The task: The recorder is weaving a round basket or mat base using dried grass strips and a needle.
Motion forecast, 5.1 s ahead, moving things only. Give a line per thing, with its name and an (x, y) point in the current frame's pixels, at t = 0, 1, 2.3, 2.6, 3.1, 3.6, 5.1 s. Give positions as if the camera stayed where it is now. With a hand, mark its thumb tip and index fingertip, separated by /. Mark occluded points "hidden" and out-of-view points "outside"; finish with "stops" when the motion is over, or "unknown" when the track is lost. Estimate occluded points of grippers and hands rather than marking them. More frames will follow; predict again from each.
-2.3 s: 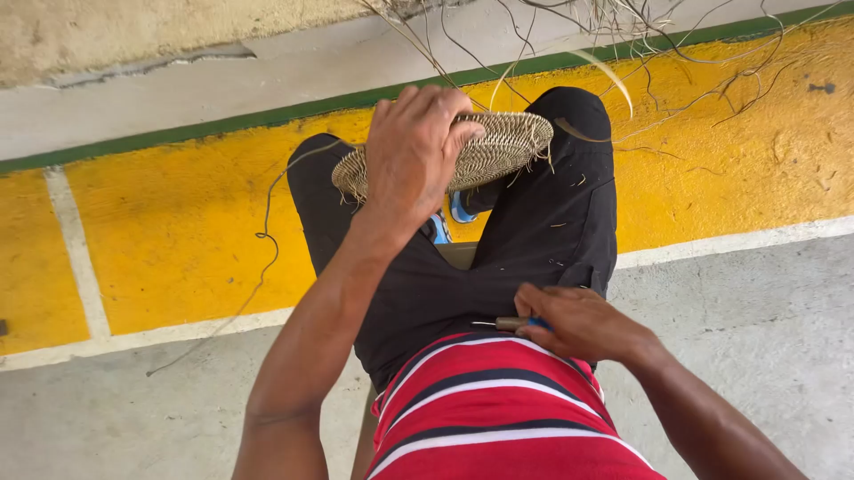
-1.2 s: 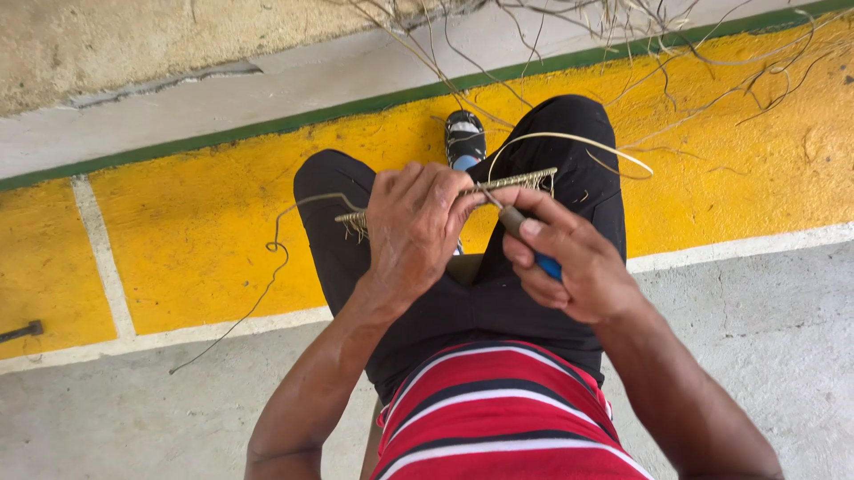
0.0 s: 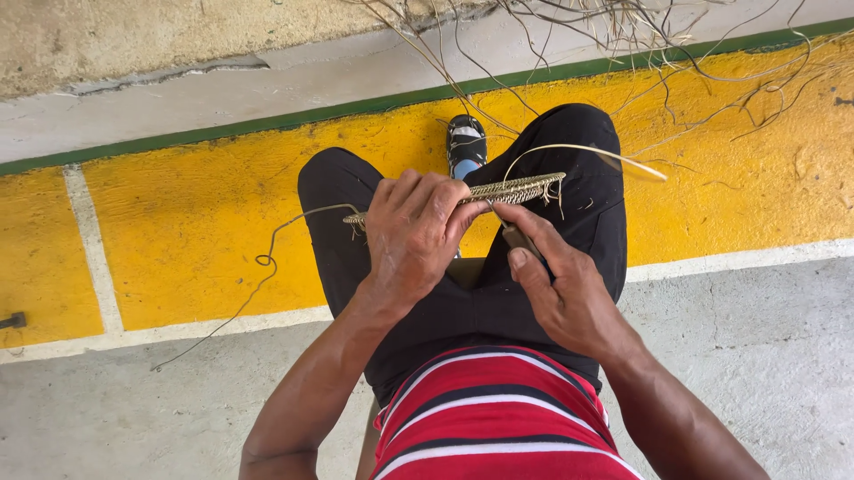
blue-handled awl: (520, 243) (518, 242) (513, 237) (514, 243) (506, 243) (512, 225) (517, 234)
left hand: (487, 207)/(466, 190) (487, 213)/(466, 195) (476, 209)/(456, 193) (479, 219)/(460, 207) (474, 221)/(455, 203) (429, 239)/(396, 240) (482, 205)/(465, 187)
right hand: (513, 252)/(502, 207) (518, 255)/(503, 205) (512, 250)/(499, 199) (505, 253)/(495, 211) (501, 256)/(486, 210) (508, 231)/(494, 192) (514, 248)/(502, 200)

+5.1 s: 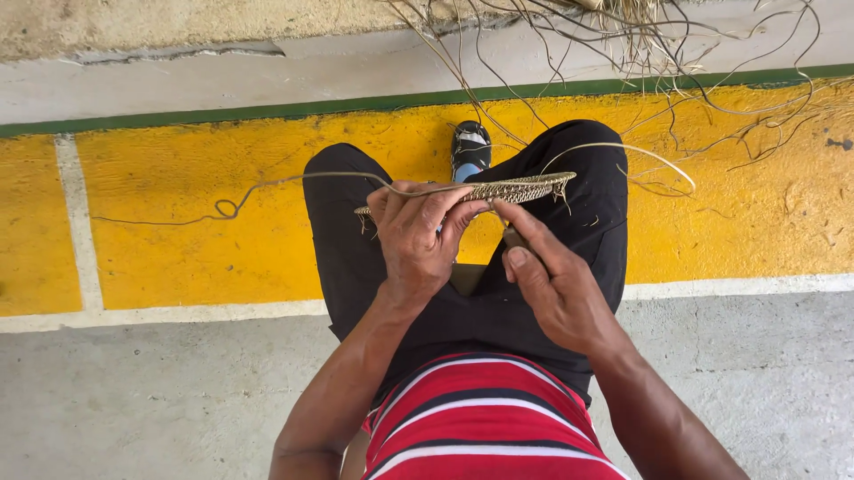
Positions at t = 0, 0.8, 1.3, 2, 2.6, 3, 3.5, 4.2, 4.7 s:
blue-handled awl: (515, 240) (513, 242) (511, 244) (513, 241) (511, 239) (535, 241) (522, 243) (517, 236) (515, 236)
right hand: (512, 253)/(503, 205) (505, 256)/(500, 210) (508, 258)/(500, 209) (506, 256)/(499, 207) (503, 248)/(499, 204) (538, 241)/(520, 209) (514, 256)/(508, 211) (514, 248)/(506, 208) (518, 245)/(500, 212)

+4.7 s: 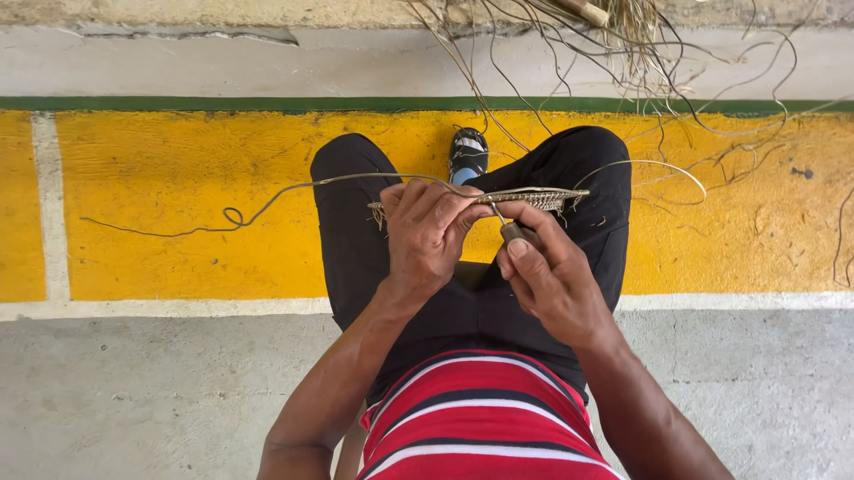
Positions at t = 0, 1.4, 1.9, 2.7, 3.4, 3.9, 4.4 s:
round woven grass mat: (480, 201) (482, 203) (482, 202) (485, 198) (485, 190) (492, 164) (479, 185)
blue-handled awl: (515, 237) (512, 234) (507, 240) (498, 239) (495, 223) (534, 340) (525, 351)
left hand: (491, 209)/(478, 195) (476, 215)/(468, 189) (480, 213)/(470, 200) (470, 203)/(457, 190) (465, 194)/(455, 180) (469, 131)/(457, 117) (408, 162)/(399, 150)
right hand: (519, 245)/(500, 214) (513, 243)/(504, 206) (500, 248)/(495, 208) (489, 250)/(483, 204) (493, 236)/(477, 201) (530, 350)/(523, 321) (516, 364)/(519, 336)

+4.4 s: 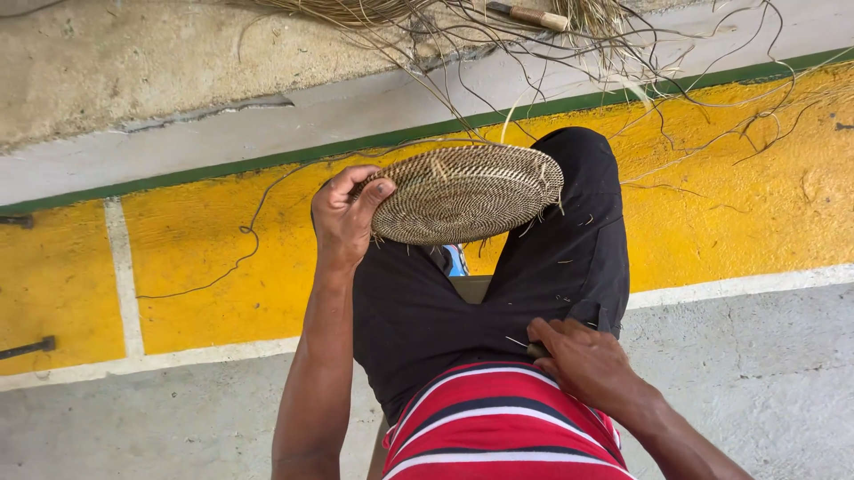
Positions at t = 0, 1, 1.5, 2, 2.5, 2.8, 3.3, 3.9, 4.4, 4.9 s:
round woven grass mat: (462, 195) (455, 228) (448, 222) (448, 218) (450, 196) (444, 200) (442, 198) (437, 212) (437, 206) (453, 206)
blue-handled awl: (539, 351) (552, 363) stops
pale grass weaving strip: (621, 83) (578, 283) (581, 269) (573, 184) (550, 150) (618, 114) (552, 103) (561, 215) (481, 145) (485, 138)
left hand: (391, 184)/(384, 174) (453, 270)/(441, 249) (451, 261)/(432, 236) (467, 215)/(462, 194) (461, 170)/(458, 164) (461, 162)/(457, 161) (463, 164)/(451, 155) (467, 199)/(455, 187) (464, 192)/(465, 181) (468, 189)/(473, 174)
right hand: (532, 365)/(533, 337) (495, 261)/(508, 244) (505, 255)/(507, 237) (506, 223)/(509, 208) (490, 126)/(489, 130) (771, 81)/(749, 105) (503, 182)/(505, 181) (514, 175)/(504, 169) (531, 30)/(529, 12) outside

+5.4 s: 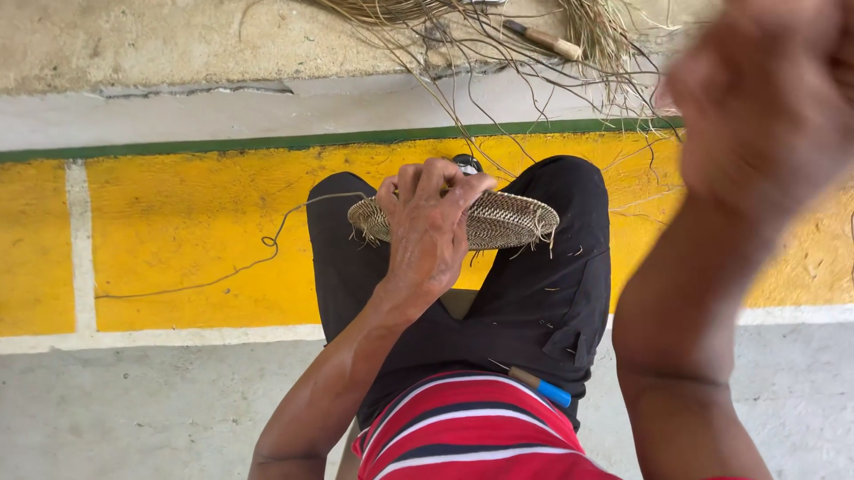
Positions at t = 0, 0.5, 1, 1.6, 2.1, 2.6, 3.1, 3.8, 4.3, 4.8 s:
pale grass weaving strip: (587, 144) (553, 163) (514, 220) (504, 244) (490, 168) (486, 153) (483, 157) (556, 162) (540, 194) (508, 232)
left hand: (465, 205)/(490, 183) (461, 204)/(485, 181) (466, 205)/(486, 178) (466, 213)/(492, 192) (475, 213)/(495, 196) (471, 200)/(473, 174) (457, 207)/(477, 182) (457, 201)/(479, 178) (459, 204)/(483, 177) (454, 215)/(485, 195)
right hand: (777, 8)/(744, 52) (510, 208)/(519, 204) (486, 210)/(490, 206) (485, 145)/(479, 148) (491, 55)/(475, 68) outside/(552, 3) (486, 258)/(496, 198) (506, 204)/(512, 205) (491, 209)/(489, 203) (479, 138)/(476, 145)

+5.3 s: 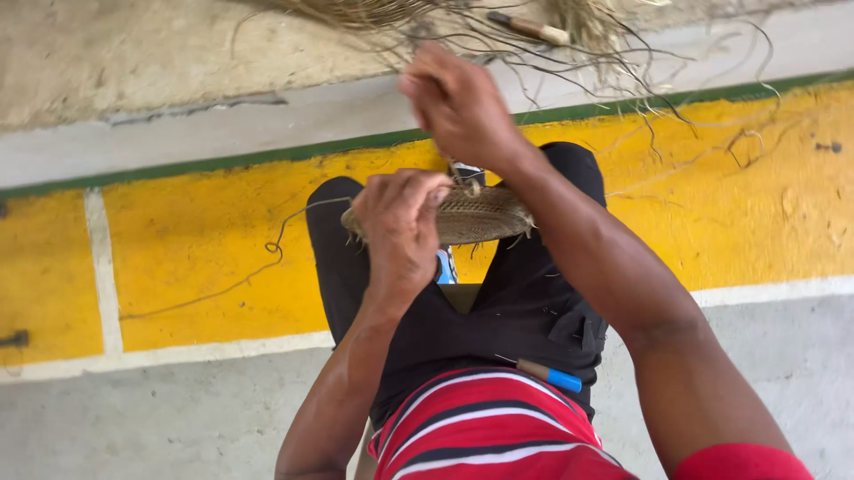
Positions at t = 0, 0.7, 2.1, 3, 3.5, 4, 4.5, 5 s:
pale grass weaving strip: (454, 171) (517, 135) (515, 139) (509, 236) (469, 170) (496, 119) (493, 132) (515, 165)
left hand: (456, 196)/(456, 186) (439, 191)/(461, 171) (434, 202)/(466, 175) (449, 210)/(476, 194) (446, 203)/(471, 187) (445, 197)/(454, 182) (447, 203)/(466, 177) (444, 204)/(465, 176)
right hand: (406, 81)/(416, 98) (533, 160)/(542, 150) (491, 198)/(494, 193) (484, 172)/(472, 166) (483, 119)/(475, 127) (441, 92)/(432, 100) (491, 196)/(501, 185) (485, 188)/(487, 185)

